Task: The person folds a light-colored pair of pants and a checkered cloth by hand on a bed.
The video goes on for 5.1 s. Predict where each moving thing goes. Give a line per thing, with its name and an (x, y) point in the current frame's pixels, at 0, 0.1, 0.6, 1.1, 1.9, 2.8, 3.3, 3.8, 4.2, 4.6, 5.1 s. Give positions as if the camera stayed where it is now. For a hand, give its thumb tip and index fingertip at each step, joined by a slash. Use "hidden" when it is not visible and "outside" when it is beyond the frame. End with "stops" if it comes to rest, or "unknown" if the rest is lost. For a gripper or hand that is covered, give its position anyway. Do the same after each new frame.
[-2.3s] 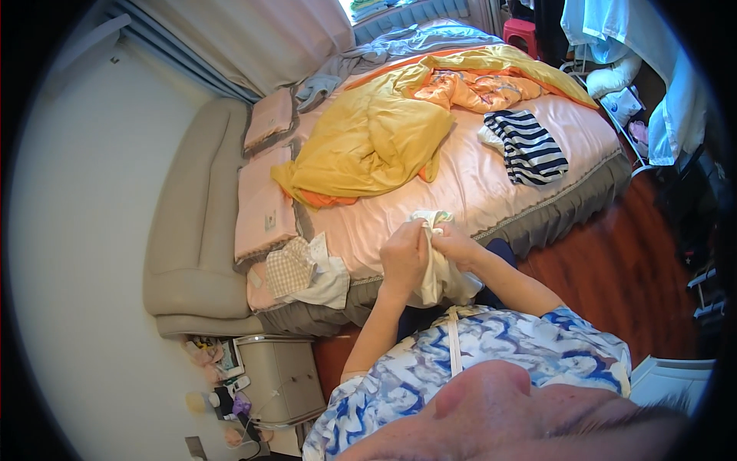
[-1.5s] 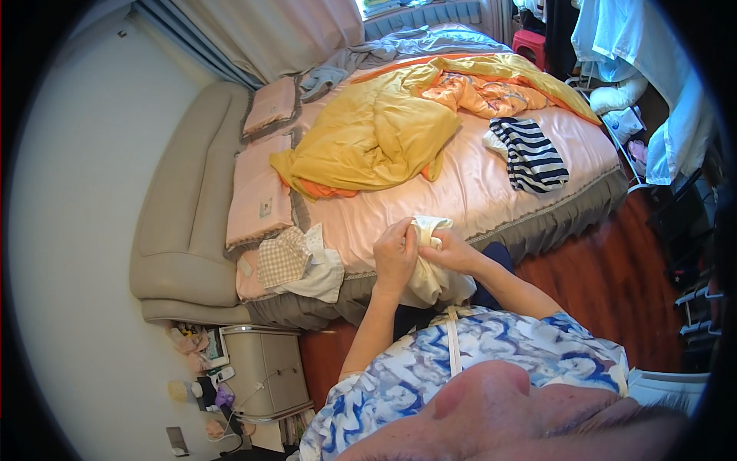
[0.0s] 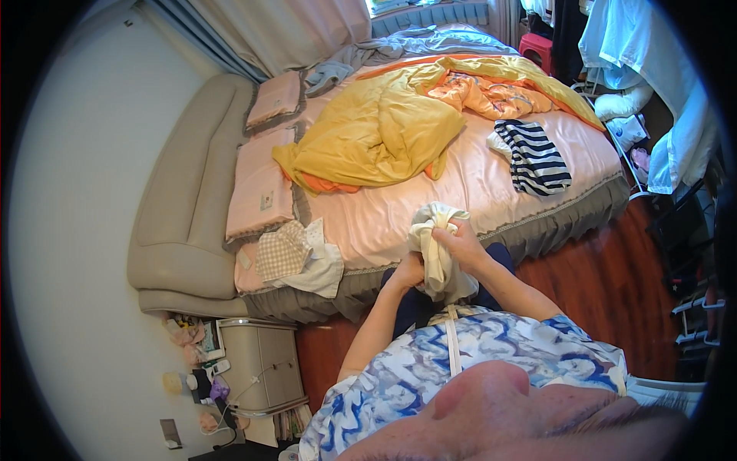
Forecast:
cream-colored pants: (442, 256) (439, 256) (442, 254) (439, 256) (440, 258) (428, 242) (440, 256) (447, 239) (445, 247) (445, 249) (427, 239)
left hand: (439, 263)/(439, 259) (435, 264)/(428, 250) (442, 263)/(438, 254) (445, 267)/(440, 247) (447, 263)/(444, 245) (366, 212)/(367, 209) (430, 237)/(430, 233) (422, 238)/(419, 238) (434, 243)/(423, 220) (424, 244)/(420, 225) (369, 224)/(373, 219)
right hand: (433, 232)/(426, 226) (430, 234)/(424, 228) (435, 231)/(429, 225) (432, 235)/(425, 232) (434, 236)/(427, 234) (447, 216)/(440, 213) (434, 228)/(426, 226) (454, 211)/(447, 206) (446, 221)/(439, 216) (446, 222)/(439, 219) (449, 218)/(441, 213)

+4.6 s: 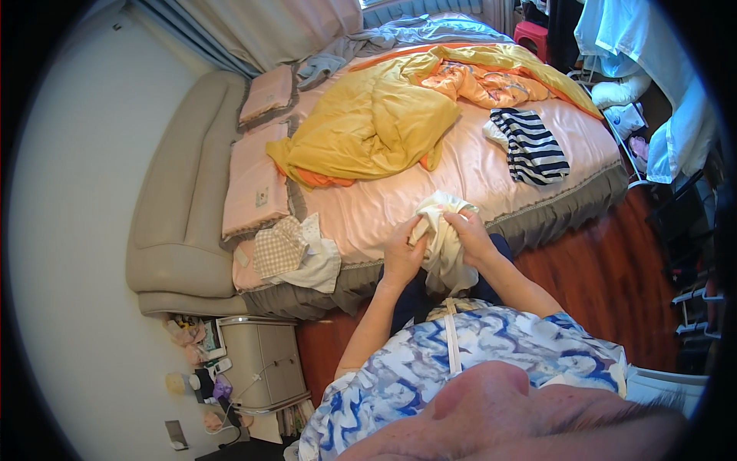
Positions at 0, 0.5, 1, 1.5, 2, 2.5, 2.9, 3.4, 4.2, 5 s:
cream-colored pants: (444, 242) (425, 232) (438, 236) (446, 239) (447, 240) (428, 235) (417, 228) (423, 234) (432, 258) (443, 233)
left hand: (423, 237)/(419, 217) (367, 218)/(371, 212) (402, 236)/(399, 231) (430, 247)/(427, 243) (434, 252)/(430, 248) (371, 221)/(368, 219) (338, 210)/(335, 209) (294, 219)/(293, 219) (422, 230)/(417, 225) (421, 237)/(407, 231)
right hand: (446, 214)/(438, 211) (448, 211)/(440, 205) (453, 208)/(445, 203) (454, 208)/(446, 203) (452, 209)/(445, 205) (447, 215)/(440, 209) (453, 204)/(444, 201) (467, 187)/(457, 181) (425, 236)/(415, 233) (455, 201)/(447, 192)

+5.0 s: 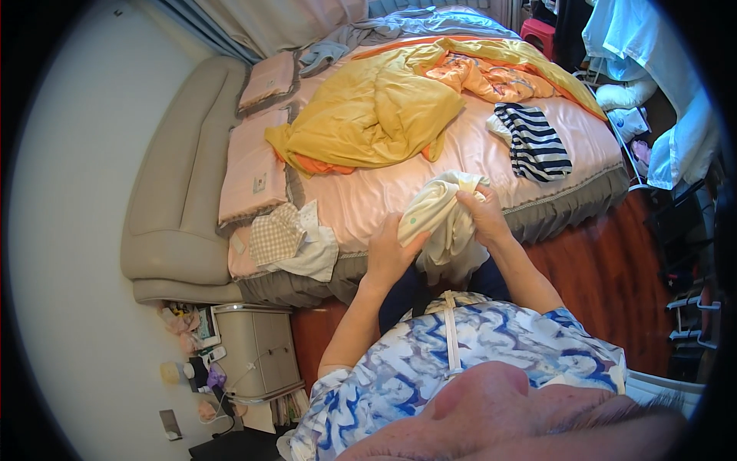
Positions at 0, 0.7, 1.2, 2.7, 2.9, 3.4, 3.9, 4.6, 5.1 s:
cream-colored pants: (444, 225) (444, 228) (446, 226) (450, 210) (450, 203) (445, 232) (443, 229) (443, 236) (427, 219)
left hand: (422, 228)/(408, 221) (421, 236)/(417, 224) (419, 258)/(411, 252) (405, 229)/(410, 209) (410, 232)/(419, 206) (437, 233)/(444, 234) (431, 228)/(418, 198) (415, 218)/(417, 216) (392, 172)/(391, 165)
right hand: (458, 193)/(450, 184) (456, 196)/(448, 186) (457, 197)/(447, 186) (459, 168)/(448, 164) (458, 170)/(448, 167) (440, 199)/(433, 199) (435, 208)/(428, 209) (441, 204)/(434, 202) (439, 197)/(431, 201)

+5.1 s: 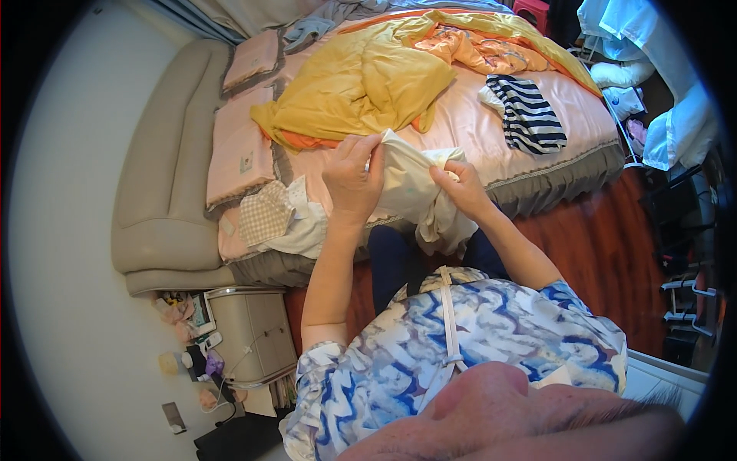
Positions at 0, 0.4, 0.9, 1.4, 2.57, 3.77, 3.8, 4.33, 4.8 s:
cream-colored pants: (421, 194) (424, 204) (438, 205) (428, 198) (427, 209) (439, 205) stops
left hand: (383, 145)/(382, 137) (398, 149)/(397, 146) (421, 206)/(411, 209) (402, 179)/(400, 170) (388, 181)/(391, 177) (396, 198)/(394, 192) (396, 197)/(394, 194) (396, 191)/(399, 202) (409, 185)/(405, 193)
right hand: (434, 170)/(425, 174) (437, 176)/(430, 179) (443, 176)/(434, 177) (439, 178)/(432, 180) (438, 184)/(429, 187) (449, 171)/(440, 176) (450, 170)/(440, 175) (449, 171)/(441, 177) (440, 182)/(431, 184)

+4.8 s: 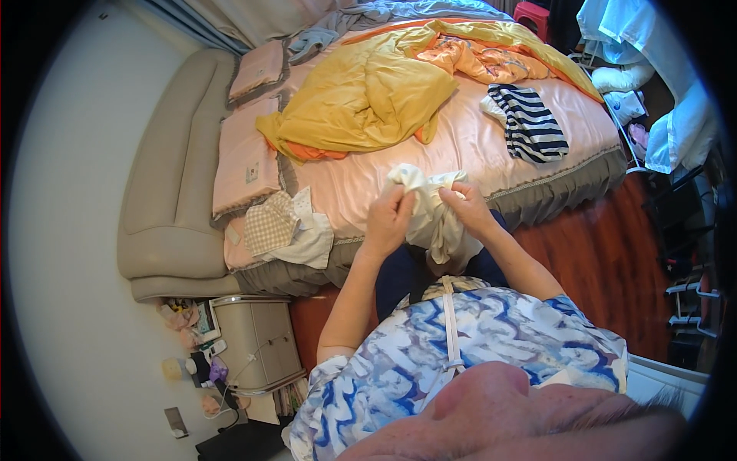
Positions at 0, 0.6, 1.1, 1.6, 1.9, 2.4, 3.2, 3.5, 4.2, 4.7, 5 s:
cream-colored pants: (435, 214) (437, 226) (438, 226) (440, 224) (437, 225) (433, 224) (428, 207) (425, 192) (463, 158) (468, 143) (446, 142)
left hand: (411, 195)/(406, 204) (423, 201)/(426, 188) (431, 200)/(431, 182) (430, 202)/(427, 182) (432, 211)/(433, 196) (424, 201)/(422, 188) (410, 179)/(403, 157) (366, 156)/(368, 141) (256, 184)/(252, 177) (256, 202)/(253, 204) (296, 178)/(280, 167)
right hand: (441, 192)/(433, 195) (437, 202)/(427, 203) (436, 205)/(427, 210) (437, 200)/(428, 204) (437, 200)/(428, 204) (434, 201)/(427, 207) (436, 187)/(429, 195) (453, 166)/(445, 175) (546, 100)/(538, 104) (543, 47)/(536, 52) (454, 55)/(453, 62)

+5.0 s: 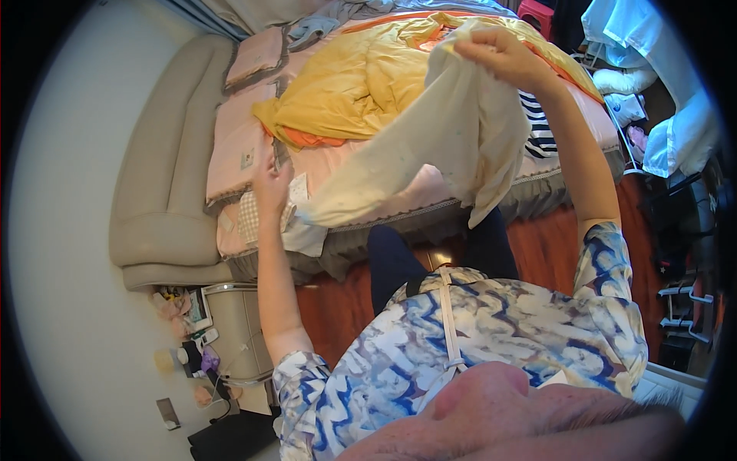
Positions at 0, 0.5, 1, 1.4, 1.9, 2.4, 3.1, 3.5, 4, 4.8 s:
cream-colored pants: (449, 133) (431, 173) (419, 132) (408, 130) (416, 189) (424, 223) (442, 200) (433, 193) (430, 194) (438, 196)
left hand: (289, 165)/(274, 153) (387, 142)/(394, 134) (295, 112)/(307, 96) (295, 115)/(299, 102) (330, 148)/(340, 137) (386, 197)/(411, 193) (385, 204)/(387, 198) (349, 181)/(347, 182) (345, 188)/(344, 186) (369, 204)/(371, 188)
right hand: (462, 43)/(460, 50) (443, 115)/(443, 114) (516, 50)/(517, 43) (527, 60)/(523, 53) (517, 167)/(515, 170) (432, 218)/(423, 202) (490, 141)/(481, 119) (496, 141)/(488, 123) (497, 146)/(491, 134) (486, 125)/(476, 123)

